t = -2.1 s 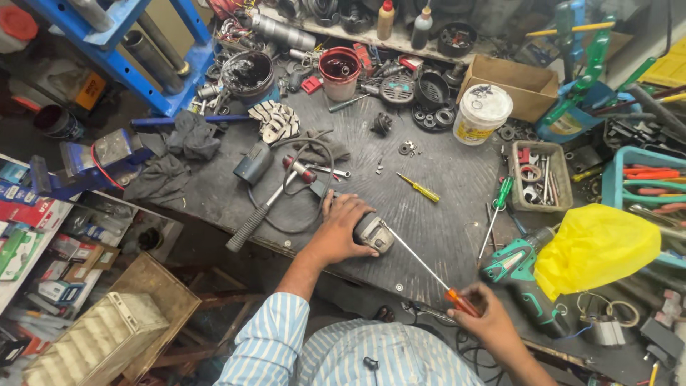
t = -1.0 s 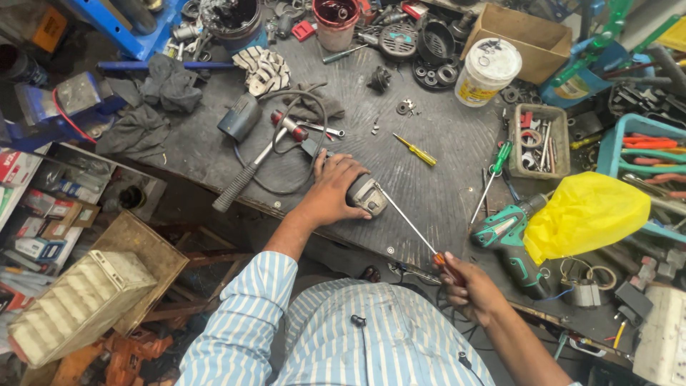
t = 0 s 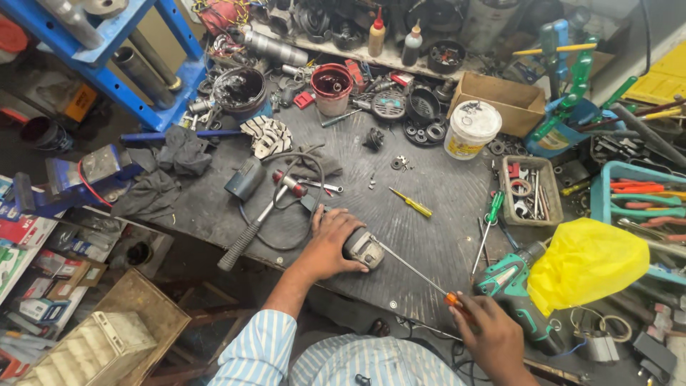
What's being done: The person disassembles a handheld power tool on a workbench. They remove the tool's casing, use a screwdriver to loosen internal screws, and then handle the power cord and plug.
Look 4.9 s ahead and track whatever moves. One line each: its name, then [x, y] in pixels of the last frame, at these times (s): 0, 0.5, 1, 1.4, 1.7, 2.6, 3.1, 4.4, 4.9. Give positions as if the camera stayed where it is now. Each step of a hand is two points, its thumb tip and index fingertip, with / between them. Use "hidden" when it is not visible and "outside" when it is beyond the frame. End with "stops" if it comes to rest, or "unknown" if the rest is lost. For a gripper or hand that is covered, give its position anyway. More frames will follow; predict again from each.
long orange-handled screwdriver: [431, 283] [426, 288] [421, 292] [426, 282] [419, 293] [421, 288] [419, 290] [424, 284] [424, 286]
right hand: [452, 310]/[466, 301] [446, 313]/[448, 304] [444, 304]/[442, 301] [445, 297]/[455, 285] [437, 304]/[439, 298] [440, 311]/[438, 308] [437, 316]/[440, 308] [443, 313]/[452, 299] [442, 310]/[444, 301]

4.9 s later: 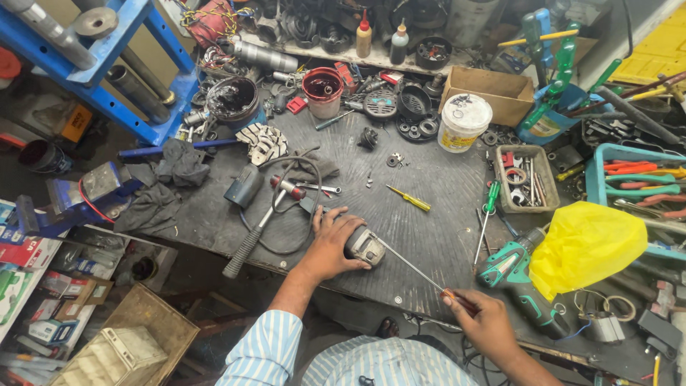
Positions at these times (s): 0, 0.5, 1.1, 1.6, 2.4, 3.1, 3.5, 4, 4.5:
gray angle grinder: [357, 241] [358, 243] [358, 243] [358, 242] [352, 242] [382, 262] [384, 260] [382, 254] [382, 250]
long orange-handled screwdriver: [428, 279] [427, 283] [426, 282] [438, 267] [426, 251] stops
gray power cord with white plug: [317, 172] [317, 172] [317, 172] [317, 172] [317, 172] [312, 137] [308, 162] stops
left hand: [367, 270]/[364, 223] [367, 271]/[364, 223] [367, 270]/[364, 224] [370, 273]/[364, 224] [323, 252]/[345, 235] [282, 220]/[283, 207] [329, 234]/[339, 214] [370, 189]/[369, 188] [370, 201]/[367, 193]
right hand: [447, 301]/[449, 292] [445, 301]/[442, 297] [448, 298]/[438, 308] [453, 296]/[462, 282] [354, 270]/[385, 236] [411, 269]/[412, 281] [409, 261]/[414, 270] [423, 252]/[431, 252] [396, 278]/[426, 250]

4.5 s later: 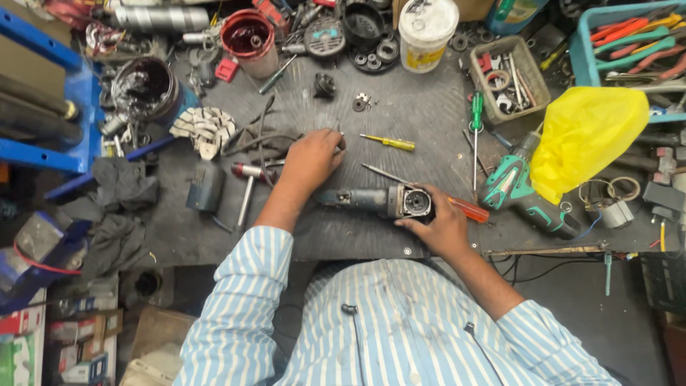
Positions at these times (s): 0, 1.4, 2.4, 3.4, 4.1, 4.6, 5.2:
gray angle grinder: [375, 200] [375, 199] [371, 203] [366, 223] stops
small carbon brush: [341, 149] [342, 196] hidden hidden hidden hidden hidden
small carbon brush: [338, 132] [338, 132] [338, 132] [335, 213] [336, 215] [334, 216] hidden
left hand: [346, 154]/[340, 145] [339, 208]/[338, 202] [329, 133]/[331, 124] [331, 218]/[335, 205] [331, 225]/[332, 218] [329, 225]/[329, 216] [329, 226]/[326, 215]
right hand: [397, 224]/[419, 185] [399, 222]/[416, 185] [414, 209]/[414, 191] [398, 254]/[401, 210] [398, 245]/[397, 203] stops

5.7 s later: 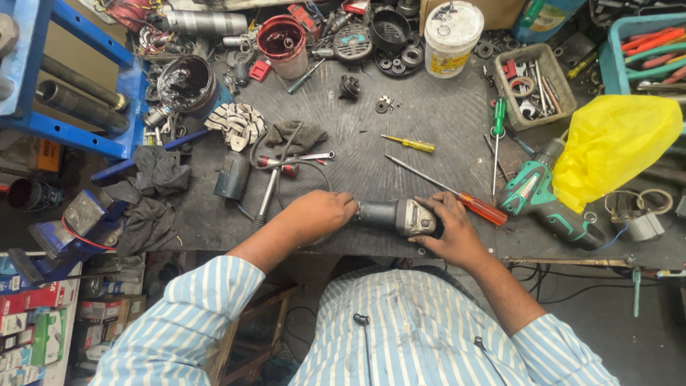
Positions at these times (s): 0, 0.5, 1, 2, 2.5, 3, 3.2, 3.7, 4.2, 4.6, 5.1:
gray angle grinder: [384, 214] [383, 213] [385, 217] [412, 211] [390, 204] [403, 204] stops
dark gray plastic grinder rear cover: [232, 176] [232, 176] [232, 176] [232, 176] [242, 181] [248, 189] [267, 210] [242, 253] [237, 274] [269, 251] [253, 293]
gray power cord with white plug: [284, 163] [284, 163] [284, 163] [257, 131] [287, 129] [287, 129] [294, 135] [52, 234] [136, 282] [179, 307] [209, 310]
left hand: [341, 216]/[345, 211] [351, 211]/[347, 204] [349, 209]/[345, 201] [223, 195]/[234, 183] [252, 205]/[226, 188] [245, 222]/[245, 182] [240, 232]/[245, 184] [39, 267]/[40, 232] unknown
right hand: [412, 242]/[417, 199] [412, 241]/[418, 198] [414, 244]/[417, 201] [463, 203]/[464, 214] [372, 202]/[382, 189] [287, 239]/[293, 203] [267, 232]/[273, 199] [244, 283]/[240, 234] [262, 295]/[236, 243] [264, 293]/[253, 233] [258, 327]/[244, 276]

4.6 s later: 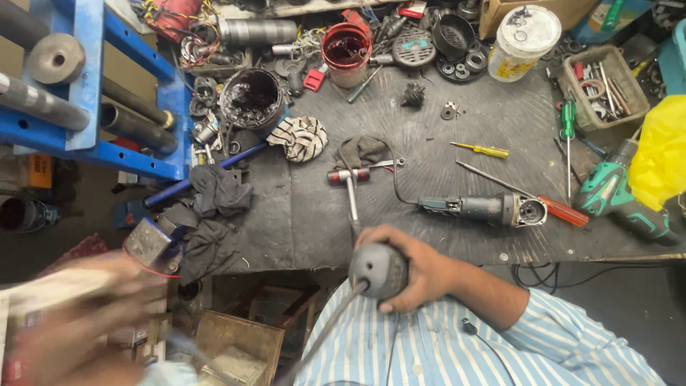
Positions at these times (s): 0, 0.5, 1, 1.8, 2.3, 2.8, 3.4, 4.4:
dark gray plastic grinder rear cover: [378, 270] [361, 314] [380, 327] [405, 249] [360, 260] [426, 184] [450, 188] [427, 221]
gray power cord with white plug: [316, 341] [298, 333] [306, 322] [292, 285] [295, 291] [329, 216] [355, 156] [311, 138]
left hand: [204, 268]/[212, 269] [357, 233]/[353, 239] [333, 206]/[354, 217] [230, 249]/[223, 234] [298, 314]/[299, 284] unknown
right hand: [382, 315]/[359, 253] [380, 350]/[344, 297] [396, 357]/[366, 303] [415, 275]/[403, 224] [377, 273]/[366, 230] [416, 209]/[438, 168] [448, 210]/[456, 170] [421, 243]/[437, 199]

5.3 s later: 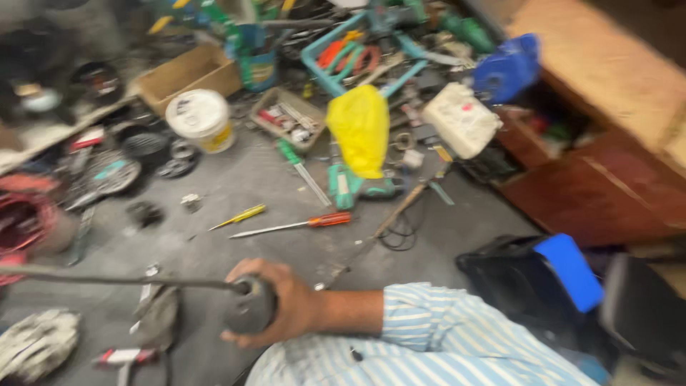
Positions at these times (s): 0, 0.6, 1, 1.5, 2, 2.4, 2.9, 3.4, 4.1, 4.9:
gray angle grinder: [246, 297] [250, 298] [250, 304] [246, 312] [258, 304] [257, 295] [273, 284] [263, 263] [227, 258] [229, 258]
dark gray plastic grinder rear cover: [251, 303] [205, 308] [193, 339] [203, 338] [232, 304] [252, 296] [281, 264] [261, 260] [222, 255] [225, 256]
gray power cord with white plug: [118, 280] [128, 246] [89, 280] outside [106, 283] [194, 227] stops
small black screw: [183, 243] [183, 243] [183, 243] [183, 243] [183, 243] [183, 243] [182, 245] [218, 249] [206, 254] [218, 252]
left hand: [150, 302]/[126, 264] [234, 317]/[172, 261] [226, 355]/[119, 277] [246, 318]/[84, 358] [220, 286]/[158, 249] [279, 293]/[222, 250] [197, 256]/[185, 241] [217, 251]/[209, 247] [215, 269]/[205, 262] [224, 265]/[209, 257]
right hand: [229, 340]/[232, 279] [249, 332]/[219, 266] [260, 319]/[227, 285] [265, 334]/[223, 305] [270, 331]/[236, 309] [280, 320]/[224, 279] [278, 229]/[262, 271] [261, 239]/[246, 265] [214, 231]/[206, 255] [215, 235]/[204, 256]

